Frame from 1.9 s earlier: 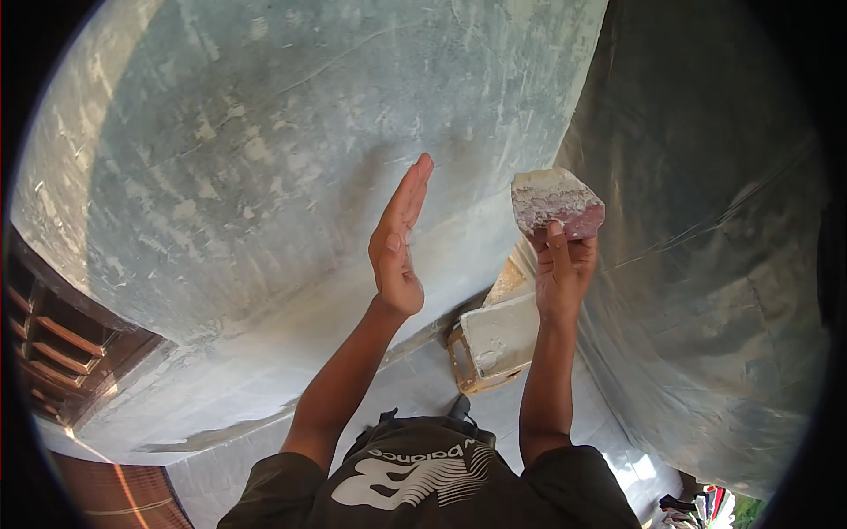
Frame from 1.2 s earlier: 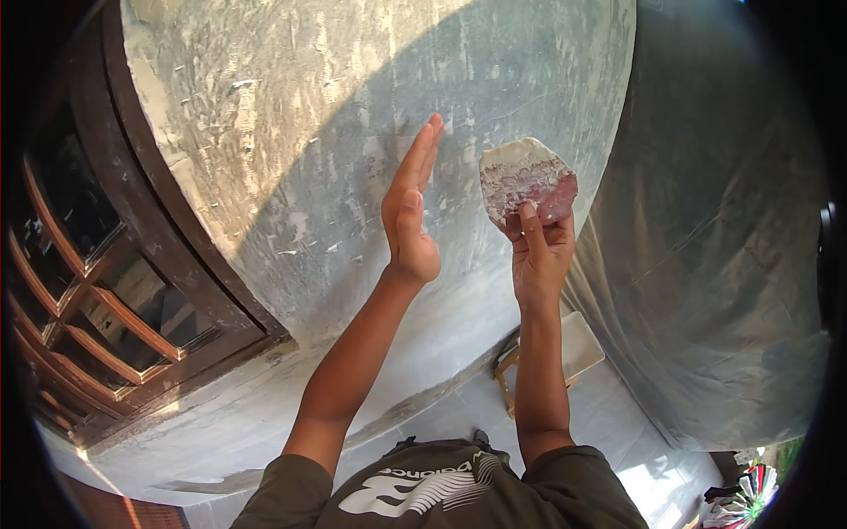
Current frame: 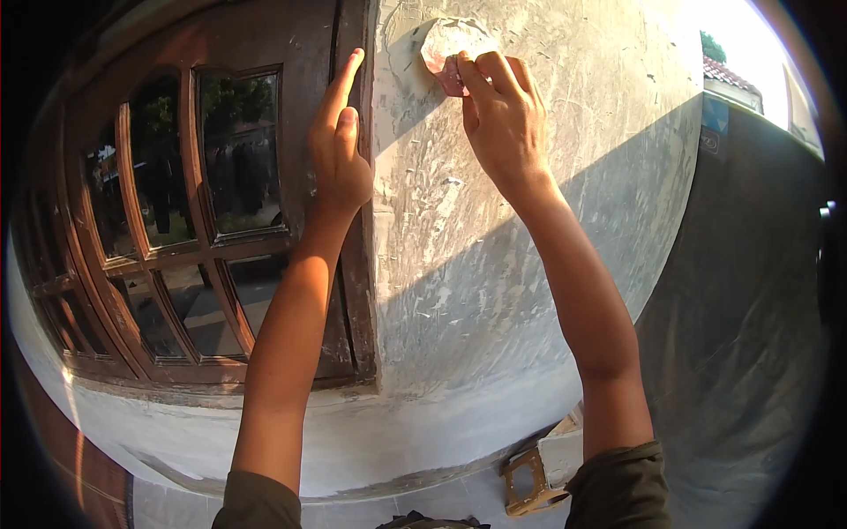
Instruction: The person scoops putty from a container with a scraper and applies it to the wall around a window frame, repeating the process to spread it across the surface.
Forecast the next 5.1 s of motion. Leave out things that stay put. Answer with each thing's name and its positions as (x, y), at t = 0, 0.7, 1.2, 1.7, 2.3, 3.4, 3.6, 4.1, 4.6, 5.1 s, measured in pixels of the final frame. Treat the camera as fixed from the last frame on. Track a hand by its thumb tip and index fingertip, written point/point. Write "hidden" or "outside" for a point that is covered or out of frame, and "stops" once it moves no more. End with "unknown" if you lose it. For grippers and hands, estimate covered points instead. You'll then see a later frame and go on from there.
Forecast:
red plastic putty scraper: (458, 57) (476, 31) (445, 83) (459, 86) (435, 98) (475, 84) (469, 115) (468, 48) (436, 148) (483, 74)
left hand: (344, 104)/(357, 57) (342, 115)/(363, 65) (333, 113)/(360, 66) (321, 113)/(351, 72) (320, 113)/(351, 72) (326, 118)/(355, 75) stops
right hand: (468, 91)/(460, 67) (485, 62)/(477, 34) (451, 120)/(446, 105) (478, 135)/(471, 97) (444, 135)/(441, 108) (486, 120)/(481, 93) (476, 153)/(475, 119) (478, 80)/(477, 59) (444, 184)/(441, 148) (492, 105)/(488, 77)

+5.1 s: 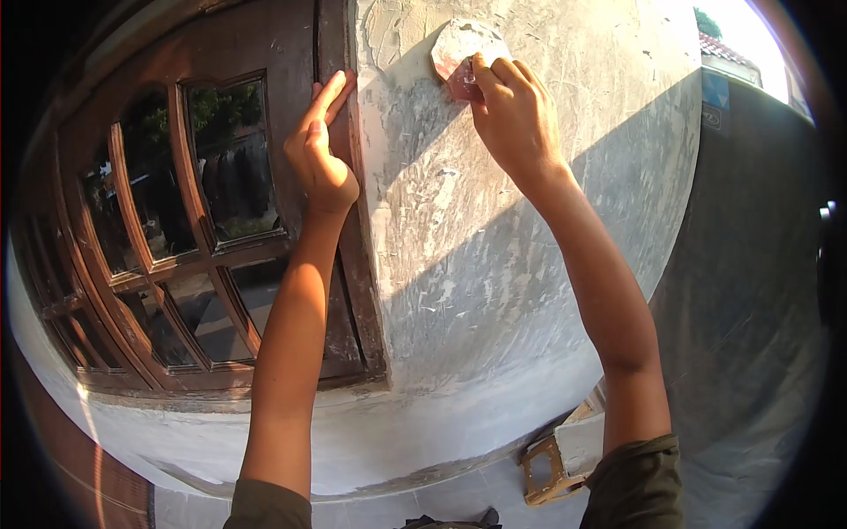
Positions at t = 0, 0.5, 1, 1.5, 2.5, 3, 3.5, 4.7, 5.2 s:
red plastic putty scraper: (470, 60) (447, 87) (419, 159) (440, 61) (446, 146) (470, 60) (471, 60) (458, 116) (473, 52)
right hand: (482, 91)/(475, 62) (456, 134)/(449, 97) (438, 198)/(428, 158) (456, 96)/(449, 65) (461, 182)/(451, 145) (485, 91)/(476, 60) (477, 103)/(474, 68) (469, 156)/(458, 116) (487, 82)/(478, 49)

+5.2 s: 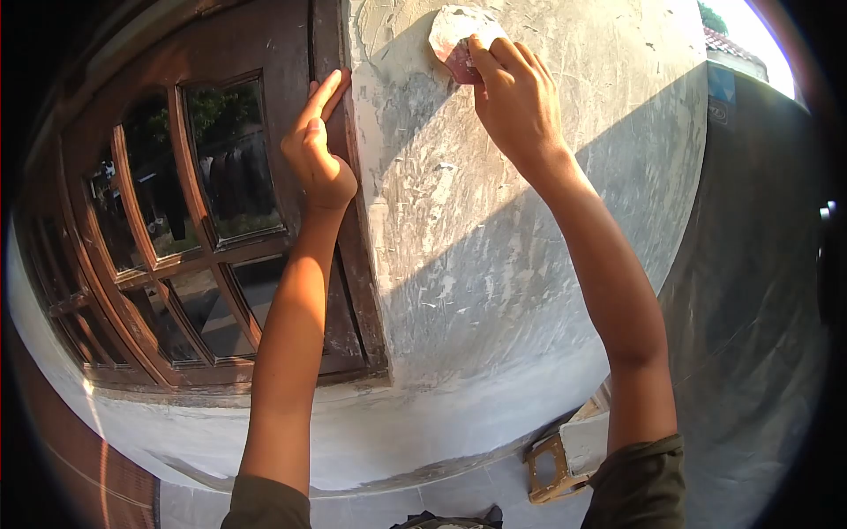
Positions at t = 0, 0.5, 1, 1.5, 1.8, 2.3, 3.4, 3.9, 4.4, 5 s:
red plastic putty scraper: (467, 45) (448, 85) (408, 171) (434, 81) (382, 166) (460, 95) (593, 237) (667, 324) (646, 400) (603, 456)
left hand: (311, 119)/(338, 78) (322, 103)/(340, 59) (331, 80)/(338, 32) (334, 82)/(344, 31) (339, 84)/(345, 34) (336, 86)/(344, 33) (475, 254)/(461, 178) (627, 328)/(630, 293) (631, 378)/(630, 366) (589, 428)/(589, 421)
right hand: (483, 75)/(472, 42) (458, 131)/(448, 91) (422, 208)/(410, 169) (443, 118)/(437, 79) (402, 198)/(387, 155) (465, 137)/(458, 100) (599, 257)/(592, 242) (669, 334)/(667, 328) (647, 405)/(646, 406) (605, 462)/(604, 456)

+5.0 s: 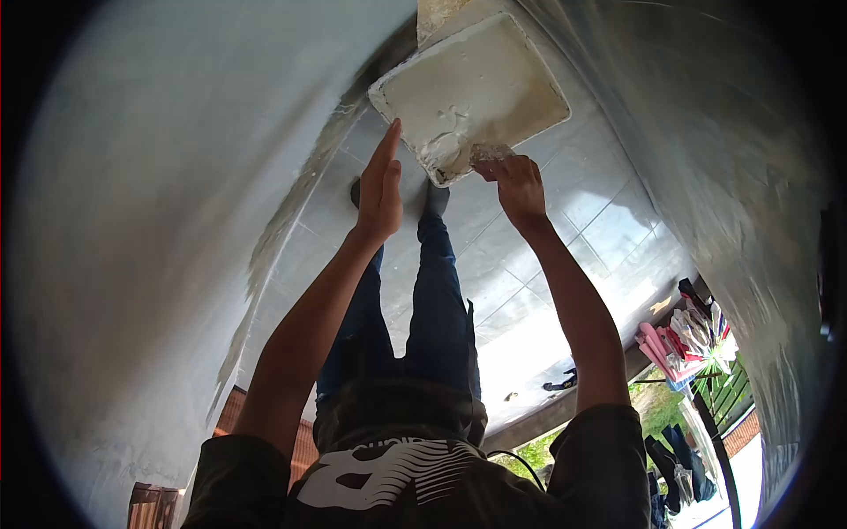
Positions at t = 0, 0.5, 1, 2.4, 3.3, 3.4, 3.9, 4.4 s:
red plastic putty scraper: (491, 160) (495, 169) (490, 184) (509, 155) (479, 148) (480, 155) (464, 141) (471, 151)
left hand: (395, 161)/(396, 123) (408, 180)/(408, 148) (409, 178)/(409, 145) (401, 192)/(400, 159) (392, 195)/(389, 162) stops
right hand: (498, 175)/(491, 162) (496, 189)/(489, 179) (499, 193)/(499, 189) (527, 160)/(521, 156) (492, 143)/(490, 142) (493, 149)/(489, 147) (477, 145)/(476, 142) (480, 155)/(485, 146)

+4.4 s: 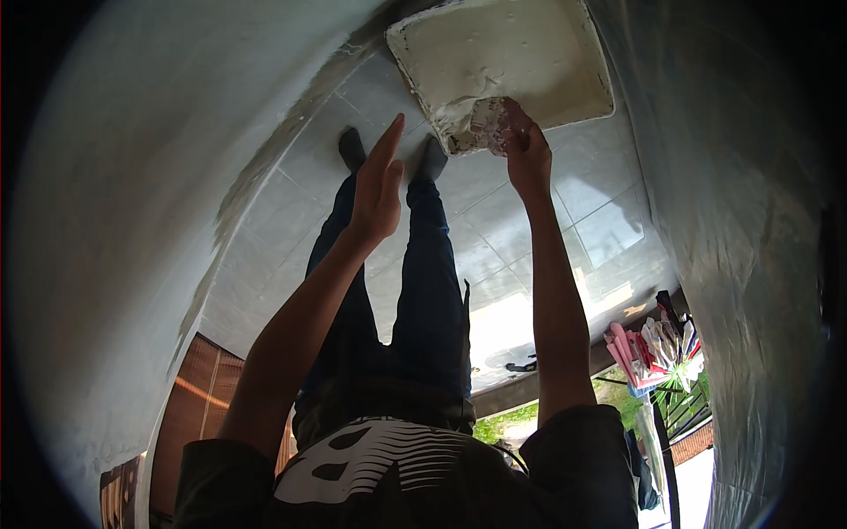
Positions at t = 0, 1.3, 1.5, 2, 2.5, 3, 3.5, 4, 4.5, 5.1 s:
red plastic putty scraper: (498, 124) (467, 123) (470, 122) (514, 98) (623, 196) hidden hidden hidden hidden hidden
right hand: (508, 131)/(514, 122) (476, 124)/(480, 122) (477, 125)/(481, 124) (523, 112)/(517, 90) (636, 264)/(610, 203) unknown

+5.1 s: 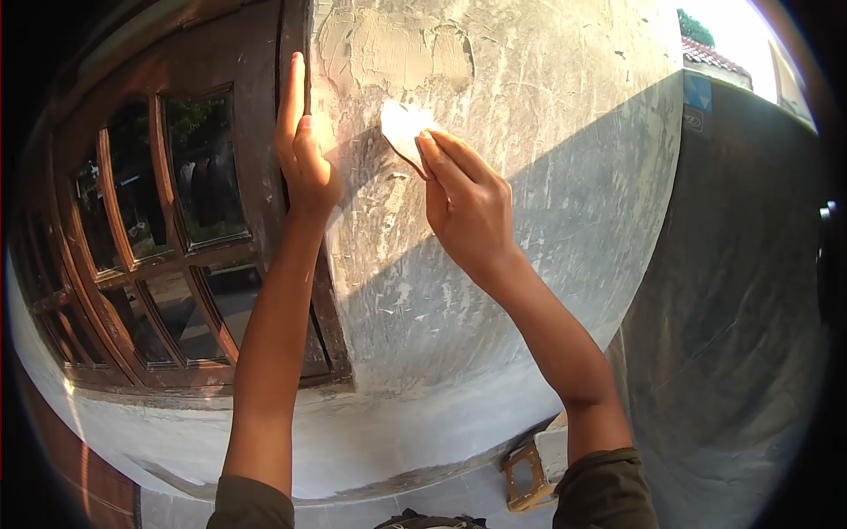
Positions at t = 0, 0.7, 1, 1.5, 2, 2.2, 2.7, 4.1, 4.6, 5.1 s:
red plastic putty scraper: (410, 138) (433, 91) (418, 81) (429, 94) (460, 58) (454, 98) (441, 63) (452, 97) (449, 64) (436, 79)
right hand: (440, 158)/(427, 127) (438, 128)/(436, 97) (432, 122)/(426, 91) (432, 132)/(426, 102) (466, 92)/(458, 61) (452, 138)/(448, 101) (447, 93)/(440, 66) (454, 135)/(444, 101) (457, 98)/(445, 66) (441, 125)/(430, 89)

